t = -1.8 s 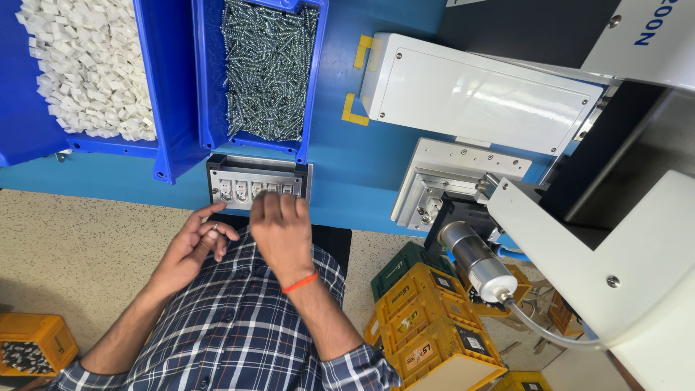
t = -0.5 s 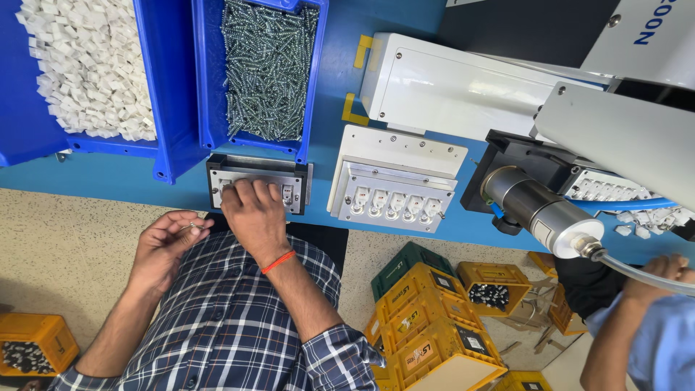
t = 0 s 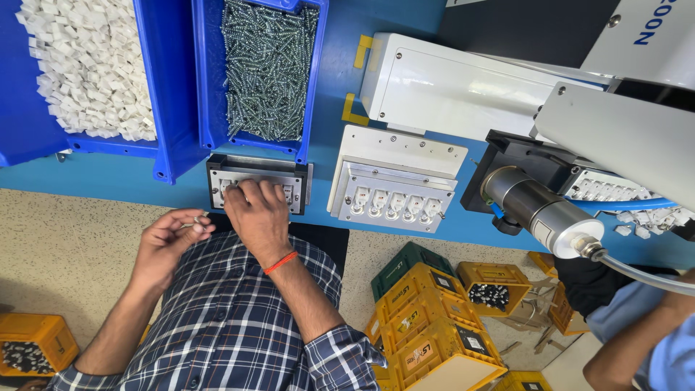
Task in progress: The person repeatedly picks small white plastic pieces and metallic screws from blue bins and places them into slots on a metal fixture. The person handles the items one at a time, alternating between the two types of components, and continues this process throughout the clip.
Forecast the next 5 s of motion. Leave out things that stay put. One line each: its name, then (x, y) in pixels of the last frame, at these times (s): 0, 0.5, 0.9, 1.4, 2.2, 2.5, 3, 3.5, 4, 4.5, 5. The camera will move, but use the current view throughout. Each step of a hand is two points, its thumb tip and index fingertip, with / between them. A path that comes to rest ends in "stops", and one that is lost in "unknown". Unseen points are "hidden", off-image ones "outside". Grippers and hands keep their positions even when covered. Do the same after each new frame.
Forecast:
handful of metal screws: (198, 223) (208, 226) (217, 229) (209, 225) (206, 220) (207, 218) (215, 226) (215, 227) (209, 220) (213, 209) hidden
left hand: (199, 229)/(202, 210) (222, 230)/(222, 200) (217, 235)/(219, 218) (209, 231)/(212, 218) (205, 227)/(210, 209) (203, 224)/(209, 209) (212, 228)/(219, 217) (212, 229)/(215, 217) (204, 222)/(214, 216) (199, 215)/(210, 207) (120, 194)/(123, 192)
right hand: (225, 197)/(231, 193) (225, 197)/(227, 191) (243, 209)/(246, 203) (280, 210)/(286, 205) (283, 202)/(287, 198) (286, 203)/(289, 197) (237, 238)/(232, 227) (231, 220)/(234, 211) (234, 210)/(229, 196) (215, 223)/(218, 215) (225, 201)/(223, 195)

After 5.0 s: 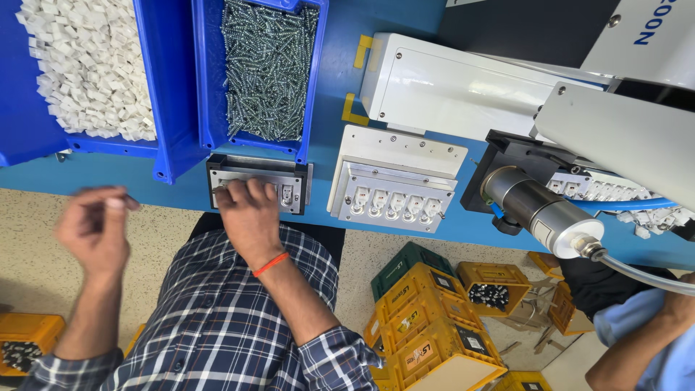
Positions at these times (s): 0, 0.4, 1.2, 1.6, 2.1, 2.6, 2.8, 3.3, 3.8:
handful of white plastic pieces: hidden hidden (89, 86) (125, 182) (210, 230) (238, 220) (215, 214) (244, 228) (224, 223)
left hand: (120, 193)/(124, 191) (159, 118)/(143, 76) (80, 70)/(86, 89) (114, 185)/(125, 185) (205, 226)/(221, 211) (234, 210)/(247, 204) (218, 208)/(231, 204) (240, 219)/(256, 225) (225, 218)/(247, 207)
right hand: (225, 200)/(223, 194) (228, 199)/(225, 192) (219, 232)/(225, 225) (164, 245)/(166, 213) (221, 231)/(218, 219) (262, 217)/(260, 210) (284, 216)/(284, 209) (244, 234)/(250, 213) (283, 208)/(281, 195)

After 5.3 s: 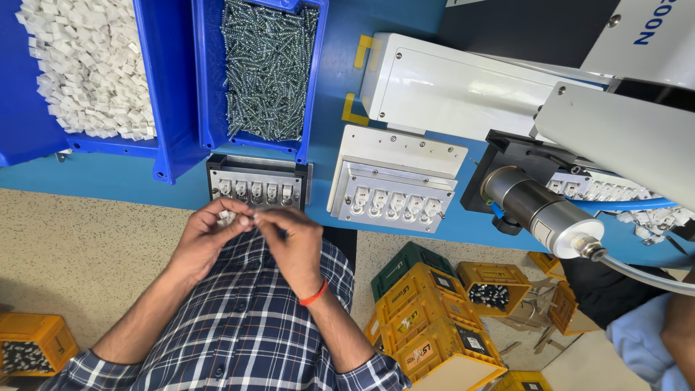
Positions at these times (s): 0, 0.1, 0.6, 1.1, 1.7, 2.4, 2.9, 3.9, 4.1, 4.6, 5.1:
handful of white plastic pieces: (226, 218) (228, 218) (210, 225) (218, 219) (205, 216) (203, 217) (211, 215) (194, 214) (198, 214) (109, 166) hidden
left hand: (240, 220)/(247, 212) (230, 216)/(241, 208) (205, 212)/(224, 215) (210, 211)/(227, 205) (202, 207)/(223, 195) (195, 213)/(205, 211) (204, 216)/(210, 214) (190, 216)/(196, 205) (192, 217)/(196, 207) (113, 170)/(103, 151) (146, 199)/(146, 198)
right hand: (258, 219)/(257, 210) (271, 206)/(269, 197) (272, 195)/(271, 189) (237, 215)/(241, 198) (255, 196)/(255, 190) (256, 191)/(254, 188) (238, 203)/(229, 194) (242, 189)/(238, 188) (228, 202)/(219, 192) (226, 198)/(222, 191) (226, 190)/(222, 185)

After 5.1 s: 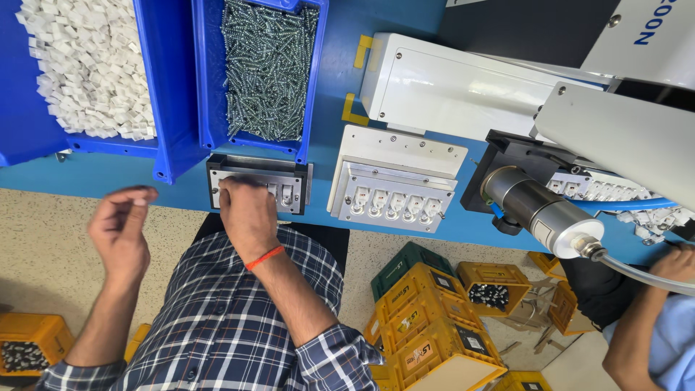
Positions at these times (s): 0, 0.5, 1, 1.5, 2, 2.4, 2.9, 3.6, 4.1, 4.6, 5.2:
metal five-slot fixture plate: (258, 190) (258, 190) (258, 190) (258, 190) (258, 190) (251, 193) (367, 249) hidden hidden hidden hidden
metal five-slot fixture plate: (395, 203) (395, 203) (395, 203) (395, 203) (395, 203) (395, 203) (395, 203) (427, 238) (266, 222) (263, 194) (261, 188)
metal five-slot fixture plate: hidden hidden hidden hidden hidden hidden hidden hidden (513, 235) (398, 218) (397, 202)
white plastic assemblies: hidden hidden (189, 199) (223, 195) (161, 217) (32, 170) hidden hidden hidden hidden hidden
white plastic assemblies: hidden hidden (256, 198) (283, 189) hidden hidden hidden hidden hidden hidden hidden
left hand: (143, 199)/(144, 197) (215, 203)/(208, 181) (206, 214)/(196, 189) (234, 202)/(231, 190) (148, 195)/(172, 196) outside/(24, 154) (202, 222)/(159, 207) (387, 232)/(416, 209) (263, 244)/(268, 200) (257, 215)/(266, 170) (327, 235)/(354, 223)
right hand: (223, 190)/(220, 185) (219, 192)/(223, 186) (251, 212)/(256, 192) (283, 209)/(281, 191) (175, 225)/(154, 214) (250, 202)/(232, 169) (378, 258)/(386, 232) (544, 212)/(565, 198) (524, 241)/(548, 220) (403, 243)/(423, 193) (421, 233)/(465, 190)

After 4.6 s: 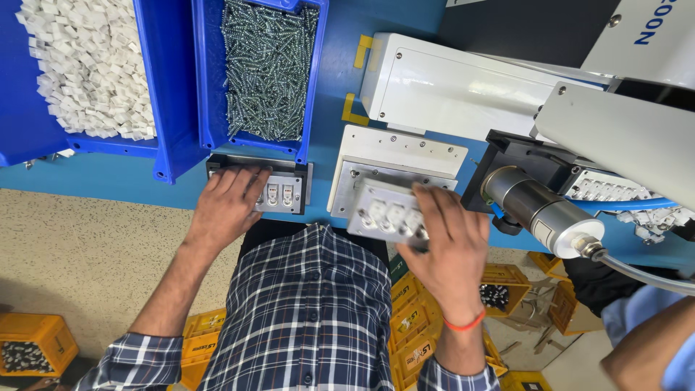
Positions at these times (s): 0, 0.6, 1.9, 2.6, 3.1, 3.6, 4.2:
metal five-slot fixture plate: (395, 215) (397, 194) stops
handful of metal screws: hidden hidden hidden (271, 89) (262, 91) (265, 246) (220, 219)
left hand: (254, 214)/(264, 169) (325, 233)/(352, 221) (280, 105)/(269, 76) (272, 96)/(275, 81) (257, 90)/(270, 96) (268, 248)/(273, 244) (222, 217)/(232, 218)
right hand: (401, 239)/(420, 190) (418, 230)/(461, 187) (402, 242)/(402, 232) (354, 244)/(355, 231) (344, 246)/(343, 231) (273, 260)/(273, 241) (257, 224)/(257, 215)

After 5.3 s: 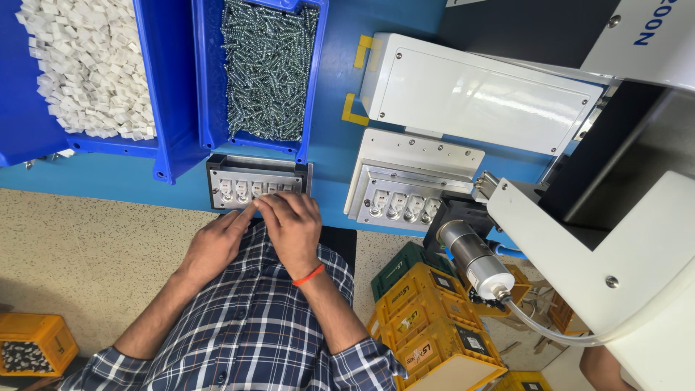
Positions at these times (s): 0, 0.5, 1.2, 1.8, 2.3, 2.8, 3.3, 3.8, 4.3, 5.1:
handful of metal screws: hidden (235, 223) (239, 221) hidden hidden (229, 231) (218, 222) (235, 227) hidden hidden
left hand: (238, 233)/(253, 202) (237, 228)/(244, 219) (242, 227)/(249, 222) (233, 222)/(238, 204) (230, 228)/(235, 211) (230, 227)/(229, 219) (216, 221)/(226, 218) (236, 226)/(243, 226) (170, 199)/(178, 199) (106, 67)/(123, 84)
right hand: (257, 203)/(263, 197) (280, 208)/(280, 200) (256, 227)/(249, 214) (250, 211)/(247, 201) (241, 203)/(244, 197) (261, 215)/(268, 208) (287, 206)/(290, 201) (253, 232)/(248, 218) (260, 212)/(257, 202) (264, 222)/(275, 211)

